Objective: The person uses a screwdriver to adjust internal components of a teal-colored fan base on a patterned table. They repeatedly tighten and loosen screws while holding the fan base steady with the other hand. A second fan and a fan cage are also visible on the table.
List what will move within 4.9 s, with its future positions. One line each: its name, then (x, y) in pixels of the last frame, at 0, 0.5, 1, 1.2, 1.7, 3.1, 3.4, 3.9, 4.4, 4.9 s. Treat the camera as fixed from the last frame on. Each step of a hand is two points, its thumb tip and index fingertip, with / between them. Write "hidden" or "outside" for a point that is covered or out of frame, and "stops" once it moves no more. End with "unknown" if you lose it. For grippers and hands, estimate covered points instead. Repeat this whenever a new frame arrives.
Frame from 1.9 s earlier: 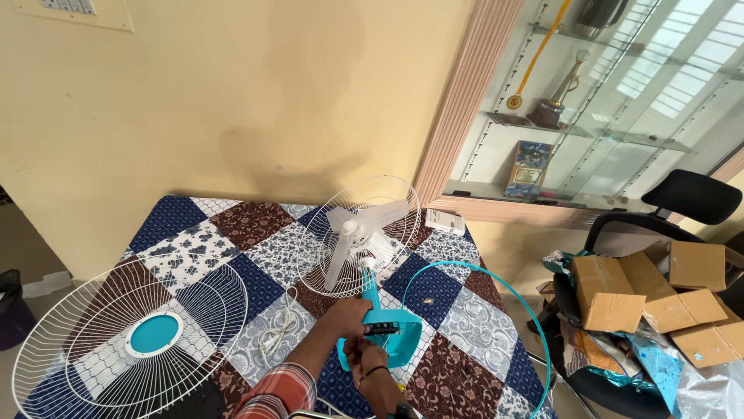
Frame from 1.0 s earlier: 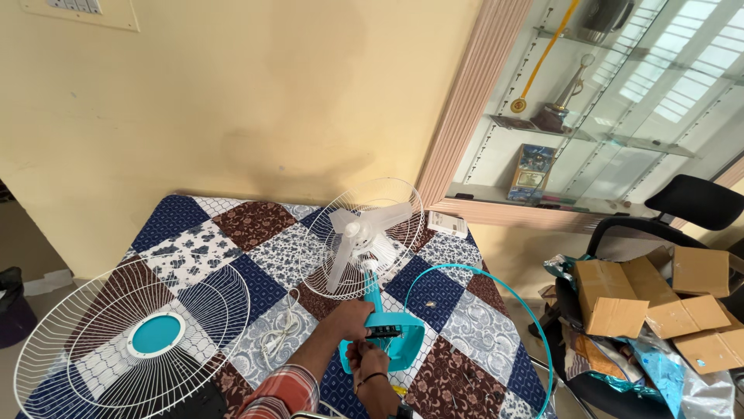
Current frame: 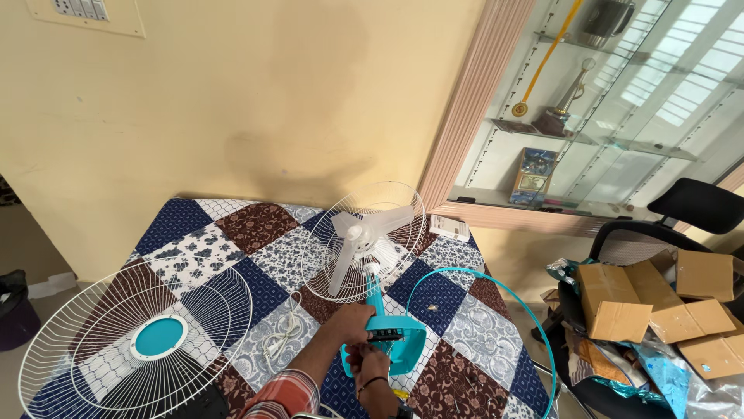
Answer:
yellow-handled screwdriver: (400, 393) (400, 393) (400, 393) (400, 393) (400, 393) (400, 393) (400, 393) (404, 398) (408, 402) (435, 384)
left hand: (369, 338)/(369, 320) (371, 338)/(369, 320) (371, 336)/(371, 318) (369, 334)/(370, 317) (388, 333)/(380, 317) outside outside (357, 412)/(347, 392) (352, 385)/(351, 371) (375, 322)/(368, 299)
right hand: (364, 340)/(354, 340) (363, 349)/(369, 353) (367, 341)/(358, 344) (386, 355)/(380, 354) (493, 395)/(483, 397) (442, 403)/(438, 403) (431, 411)/(417, 398) (412, 409)/(402, 396) (416, 401)/(410, 383) (446, 387)/(454, 377)

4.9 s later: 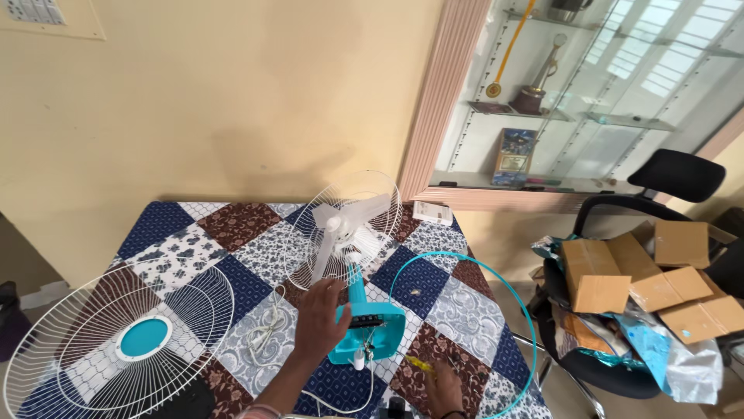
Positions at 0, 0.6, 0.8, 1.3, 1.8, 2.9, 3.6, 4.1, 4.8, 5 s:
yellow-handled screwdriver: (415, 362) (414, 342) (417, 346) (412, 352) (411, 355) (408, 350) (393, 349) stops
left hand: (348, 305)/(340, 283) (386, 334)/(384, 296) (383, 331)/(383, 299) (391, 332)/(385, 308) (392, 329)/(384, 304) (386, 330)/(384, 306) stops
right hand: (427, 365)/(434, 355) (416, 349)/(417, 339) (423, 351)/(421, 345) (415, 359)/(415, 358) (409, 364)/(411, 351) (407, 358)/(408, 342) (399, 356)/(386, 348) (393, 350)/(394, 352) (398, 351)/(385, 354) (401, 352)/(386, 353)

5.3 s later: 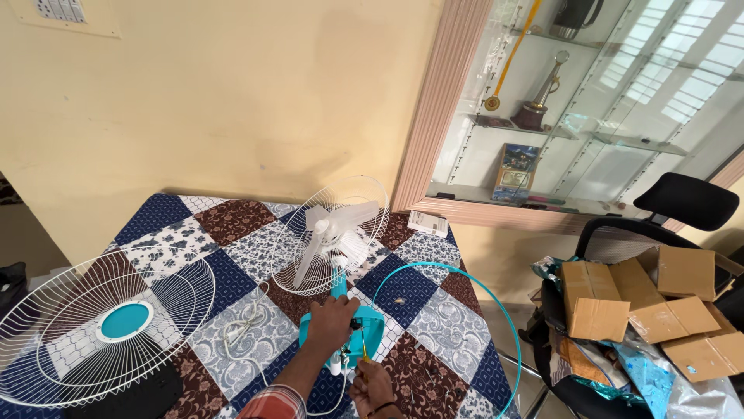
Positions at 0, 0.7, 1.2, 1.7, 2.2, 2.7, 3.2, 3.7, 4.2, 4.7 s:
left hand: (350, 331)/(353, 305) (350, 327)/(351, 304) (353, 332)/(351, 303) (357, 334)/(352, 304) (359, 336)/(351, 304) (349, 327)/(351, 303) (338, 323)/(354, 300) (338, 334)/(323, 293) (326, 357)/(311, 355) (336, 358)/(314, 354)
right hand: (360, 357)/(363, 366) (366, 351)/(369, 348) (366, 350)/(355, 351) (358, 356)/(362, 356) (369, 355)/(373, 348) (365, 349)/(365, 348) (370, 346)/(355, 347) (375, 355)/(378, 348) (371, 355)/(371, 341) (371, 357)/(372, 351)

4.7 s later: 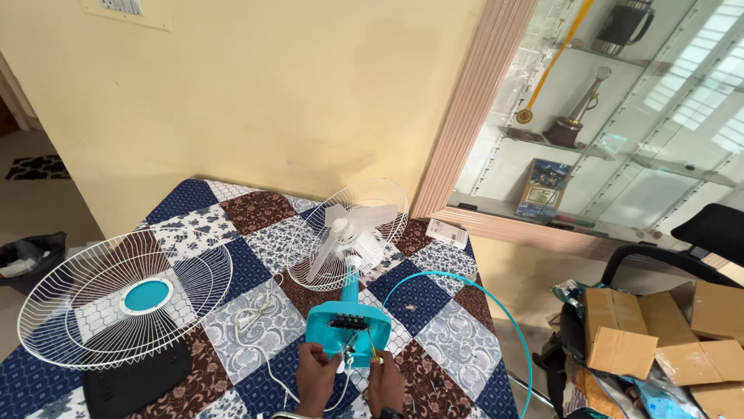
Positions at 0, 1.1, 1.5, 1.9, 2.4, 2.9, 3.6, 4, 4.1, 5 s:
yellow-handled screwdriver: (375, 356) (373, 347) (373, 349) (377, 350) (373, 348) (374, 357) (370, 349) (363, 349) (362, 349) (372, 352)
left hand: (340, 356)/(320, 349) (344, 324)/(331, 306) (341, 323)/(328, 307) (340, 324)/(328, 308) (340, 324)/(328, 309) (343, 320)/(321, 281) (355, 327)/(358, 306) (357, 327)/(358, 306) (358, 329)/(356, 308) (351, 324)/(359, 302)
right hand: (374, 359)/(377, 354) (379, 351)/(368, 348) (385, 348)/(369, 349) (373, 352)/(374, 348) (376, 349)/(364, 351) (383, 347)/(374, 357) (370, 354)/(373, 351) (368, 349)/(359, 352) (368, 350)/(358, 351) (372, 356)/(373, 345)

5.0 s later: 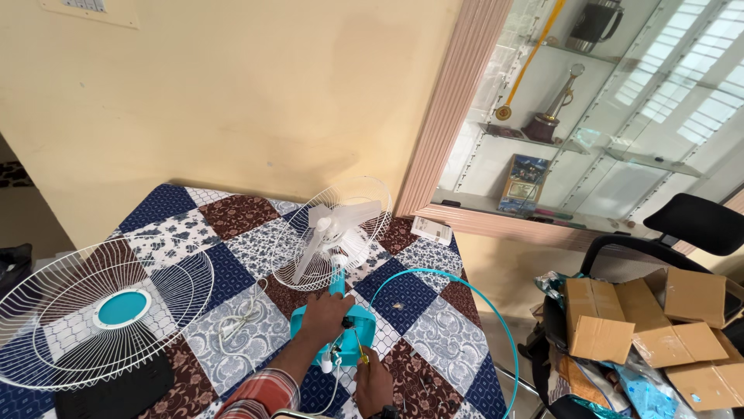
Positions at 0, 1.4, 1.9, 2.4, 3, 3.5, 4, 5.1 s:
yellow-handled screwdriver: (362, 355) (357, 349) (352, 353) (361, 350) (354, 349) (358, 349) (359, 349) (374, 364)
right hand: (362, 360)/(362, 348) (362, 353)/(352, 350) (363, 350)/(346, 354) (359, 352)/(363, 355) (363, 350)/(348, 349) (353, 355)/(357, 354) (359, 351)/(362, 350) (376, 357)/(367, 352)

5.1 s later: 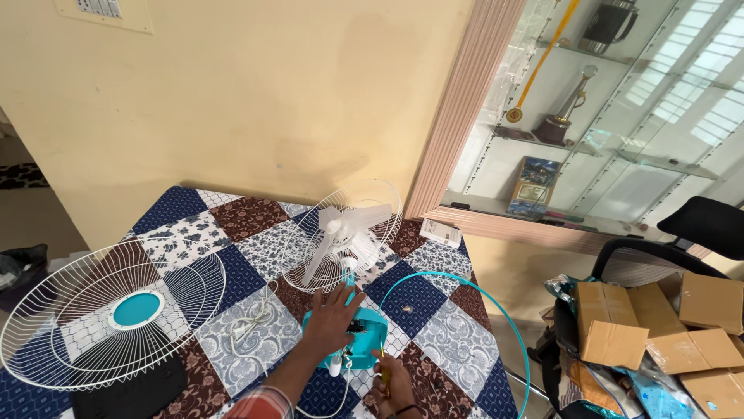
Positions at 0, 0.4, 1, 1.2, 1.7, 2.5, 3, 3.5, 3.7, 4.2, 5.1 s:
yellow-handled screwdriver: (382, 367) (383, 363) (380, 362) (380, 361) (379, 359) (372, 360) (376, 357) (376, 361) (375, 360) (369, 356) (369, 359)
left hand: (350, 340)/(361, 295) (323, 341)/(271, 332) (342, 332)/(321, 331) (333, 330)/(320, 323) (331, 326)/(325, 321) (348, 328)/(347, 330) (349, 328)/(348, 329) (349, 327)/(348, 328) (349, 328)/(348, 328) (355, 320)/(345, 320) (353, 339)/(351, 311)
right hand: (384, 360)/(376, 355) (380, 368)/(386, 356) (380, 367)/(384, 357) (379, 368)/(382, 358) (377, 366)/(379, 359) (374, 366)/(374, 351) (376, 362)/(377, 347) (377, 366)/(377, 351) (377, 365)/(376, 349) (370, 362)/(372, 346) (370, 365)/(372, 348)

